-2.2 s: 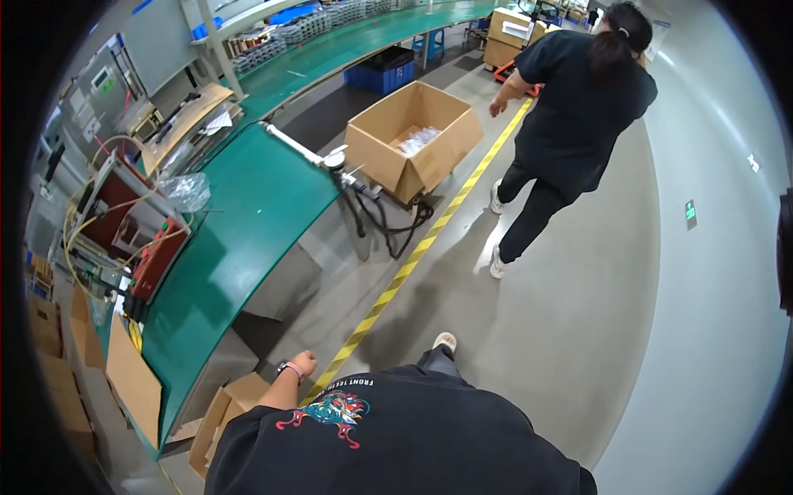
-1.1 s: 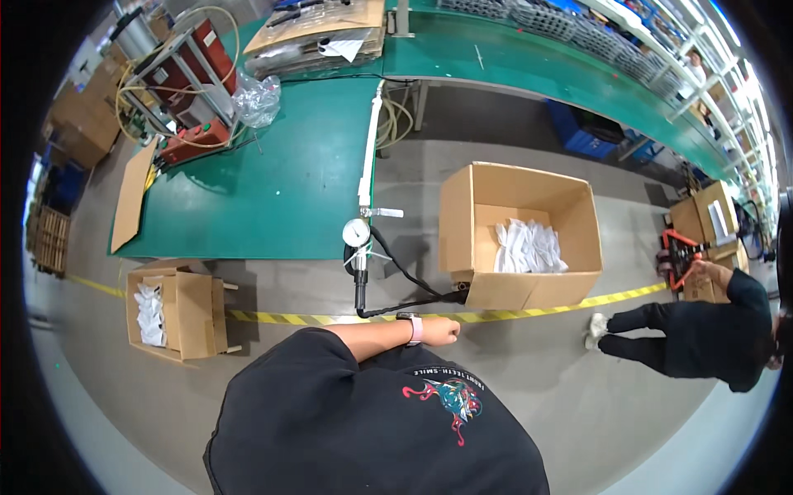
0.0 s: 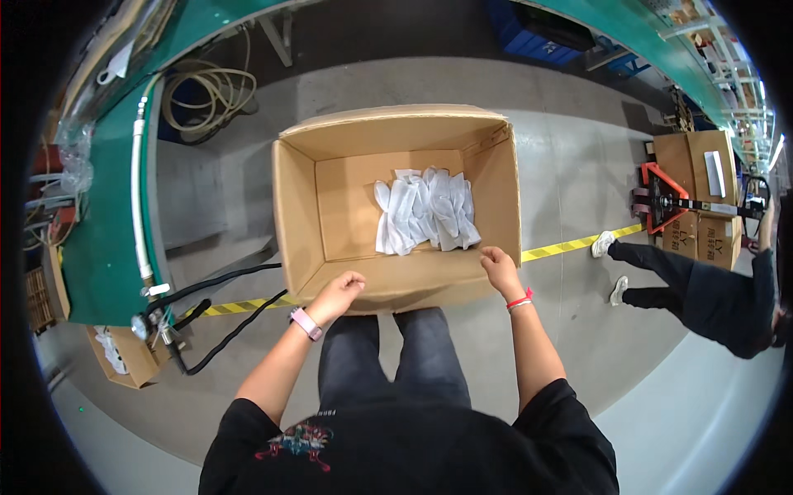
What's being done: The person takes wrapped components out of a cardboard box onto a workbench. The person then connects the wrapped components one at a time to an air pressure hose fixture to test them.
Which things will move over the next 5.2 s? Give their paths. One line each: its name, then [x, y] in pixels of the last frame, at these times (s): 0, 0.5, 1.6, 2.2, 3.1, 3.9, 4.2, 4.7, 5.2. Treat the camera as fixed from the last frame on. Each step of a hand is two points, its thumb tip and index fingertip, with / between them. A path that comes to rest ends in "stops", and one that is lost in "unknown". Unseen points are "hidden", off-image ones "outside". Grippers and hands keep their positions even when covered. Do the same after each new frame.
bundle of white wrapped components: [426, 212] [423, 206] [426, 209] [423, 209] [420, 203] [419, 188] [397, 228] [233, 354] [93, 296]
left hand: [359, 286]/[362, 284] [380, 220]/[380, 222] [396, 210]/[391, 213] [407, 208]/[400, 206] [411, 202]/[410, 199] [405, 199]/[403, 181] [363, 270]/[358, 227] [217, 418]/[210, 369] [82, 329]/[88, 312]
right hand: [485, 259]/[483, 252] [458, 211]/[471, 211] [458, 200]/[454, 201] [445, 199]/[439, 206] [438, 195]/[428, 201] [445, 188]/[433, 181] [425, 237]/[412, 228] [225, 374]/[234, 338] [70, 304]/[86, 295]

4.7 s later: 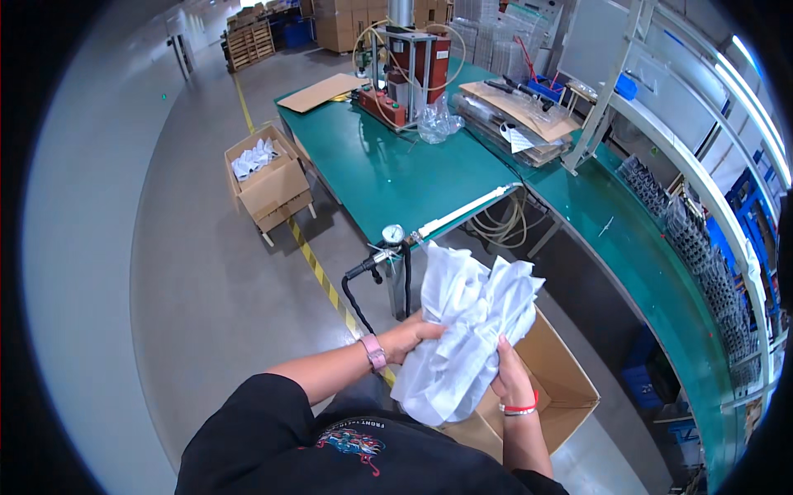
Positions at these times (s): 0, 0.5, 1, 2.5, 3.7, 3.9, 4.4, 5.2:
bundle of white wrapped components: [465, 332] [402, 174] [411, 184] [408, 203] stops
left hand: [448, 333]/[457, 319] [385, 169]/[396, 176] [401, 176]/[406, 185] [381, 179]/[384, 189] [345, 341]/[350, 337] [323, 329]/[328, 326] [291, 303]/[292, 302] [293, 283]/[292, 285]
right hand: [499, 334]/[482, 330] [424, 168]/[413, 178] [429, 178]/[420, 192] [444, 252]/[445, 253] [433, 452]/[432, 447] [424, 442]/[424, 438] [391, 433]/[393, 430] [415, 423]/[412, 424]

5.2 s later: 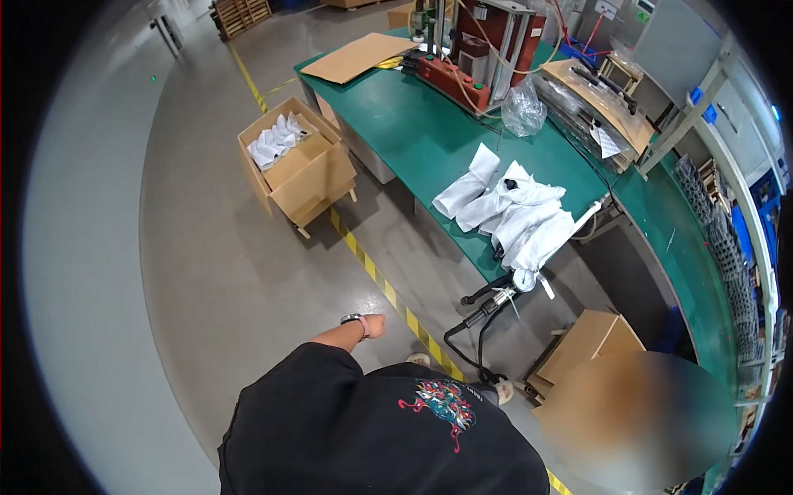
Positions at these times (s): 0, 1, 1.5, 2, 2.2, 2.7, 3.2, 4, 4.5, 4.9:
black component in white sleeve: hidden hidden hidden hidden hidden hidden hidden [538, 198] [625, 277] [622, 330]
black hose with connector: [477, 365] [477, 365] [477, 365] [510, 356] [523, 359] [562, 403] [510, 365] [509, 360] [532, 373] [537, 383]
left hand: [377, 311]/[373, 312] [459, 313]/[460, 313] [471, 289]/[469, 303] [478, 266]/[479, 261] [527, 258]/[526, 251] [580, 393]/[586, 395] [532, 391]/[538, 393] [525, 193]/[514, 187] [564, 270]/[581, 243] [563, 340]/[571, 332]
right hand: [504, 432]/[500, 432] [548, 364]/[545, 361] [533, 328]/[529, 324] [534, 383]/[528, 380] [547, 379]/[541, 375] [592, 412]/[587, 400] [543, 394]/[542, 390] [564, 412]/[572, 403] [628, 310]/[626, 298] [659, 339]/[656, 325]

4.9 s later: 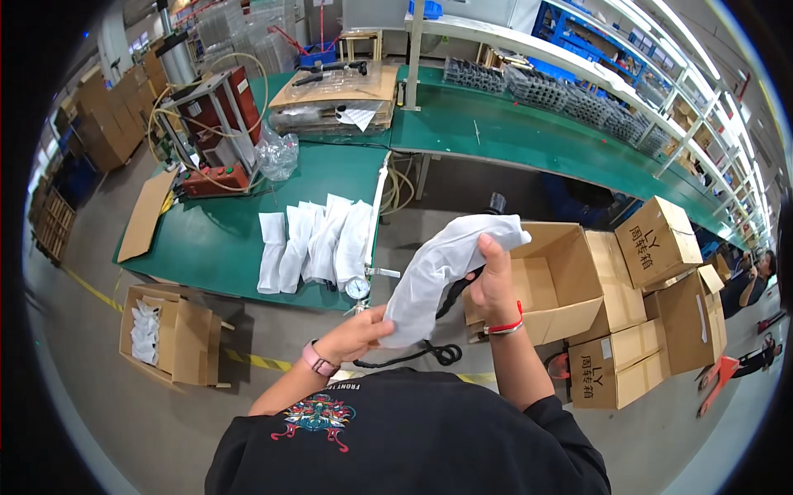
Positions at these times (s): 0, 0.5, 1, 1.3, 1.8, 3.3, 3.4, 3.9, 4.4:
black component in white sleeve: [440, 266] [431, 287] [328, 220] [325, 219] [339, 214] [354, 246] [354, 247] stops
black hose with connector: [436, 353] [449, 358] [405, 360] [403, 360] [397, 358] [445, 348] stops
left hand: [397, 320]/[406, 304] [422, 325]/[433, 304] [346, 246]/[354, 242] [344, 242]/[351, 240] [365, 254]/[350, 232] [373, 282]/[363, 263] [372, 283]/[363, 267] [368, 287]/[372, 285] [367, 298]/[367, 284]
right hand: [480, 239]/[469, 231] [444, 276]/[434, 265] [417, 338]/[409, 305] [414, 332]/[408, 302] [403, 323]/[398, 304] [395, 347]/[395, 343] [394, 348]/[394, 347] [390, 355]/[391, 353] [389, 353]/[384, 340]

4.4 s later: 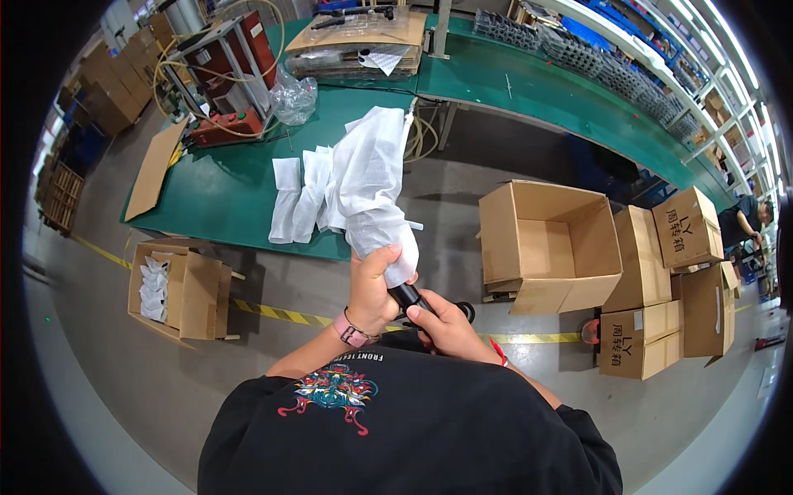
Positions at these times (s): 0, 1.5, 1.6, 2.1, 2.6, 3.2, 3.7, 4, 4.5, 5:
black component in white sleeve: [374, 198] [318, 231] [318, 230] [331, 226] [342, 213] [334, 210] [333, 214] [308, 211] [265, 213] [264, 231]
black hose with connector: [463, 311] [468, 310] [468, 310] [468, 309] [468, 307] [467, 310] [464, 308] [447, 307] [388, 294] [378, 281]
silver valve lever: [415, 225] [415, 225] [415, 225] [415, 225] [415, 225] [415, 225] [415, 225] [415, 225] [402, 216] [394, 212]
left hand: [392, 252]/[393, 236] [350, 271]/[353, 259] [350, 272]/[352, 260] [357, 275]/[357, 261] [363, 268]/[371, 252] [360, 256]/[358, 235] [346, 250]/[356, 240] [319, 254]/[330, 244] [268, 261]/[276, 251] [274, 277]/[281, 269]
right hand: [412, 315]/[406, 300] [391, 331]/[391, 314] [391, 332]/[392, 315] [388, 334]/[396, 318] [393, 344]/[389, 338] [387, 331]/[389, 320] [370, 326]/[381, 317] [345, 323]/[357, 319] [397, 212]/[388, 224] [398, 198]/[394, 209]

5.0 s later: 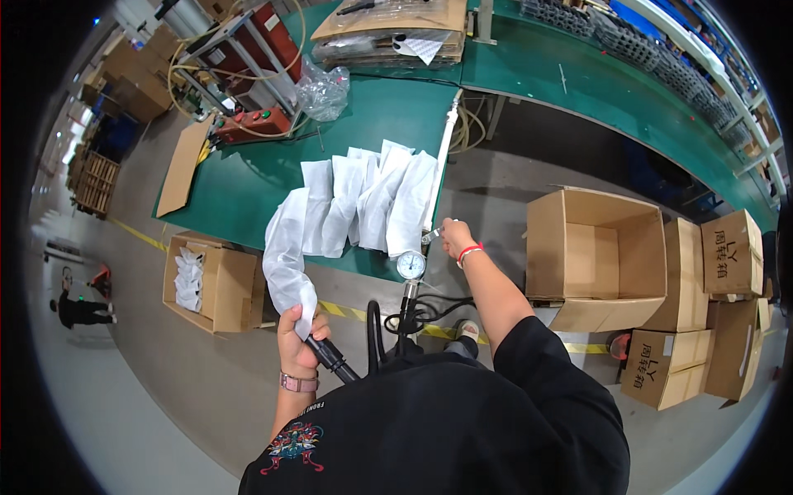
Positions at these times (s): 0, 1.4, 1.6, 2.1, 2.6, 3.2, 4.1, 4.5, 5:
black component in white sleeve: [287, 264] [299, 246] [361, 232] [448, 228] [460, 229] [452, 221] [486, 229] [483, 231] [481, 224]
black hose with connector: [409, 319] [410, 334] [436, 338] [467, 355] [473, 356] [473, 354] [480, 354] stops
silver valve lever: [432, 235] [449, 250] [446, 261] [446, 261] [446, 261] [446, 261] hidden hidden hidden
left hand: [299, 313]/[307, 303] [307, 292]/[319, 281] [359, 288]/[377, 276] [423, 297]/[447, 291] [427, 311]/[453, 304] [417, 284]/[444, 287] [461, 306]/[470, 297] [456, 305]/[466, 294] [454, 307]/[463, 298]
right hand: [438, 217]/[433, 226] [471, 248]/[472, 245] [460, 231]/[449, 220] [502, 164]/[479, 151] [523, 141]/[510, 138] [503, 152]/[485, 149] [538, 167]/[524, 159] [537, 182]/[515, 172] [516, 183]/[502, 173]

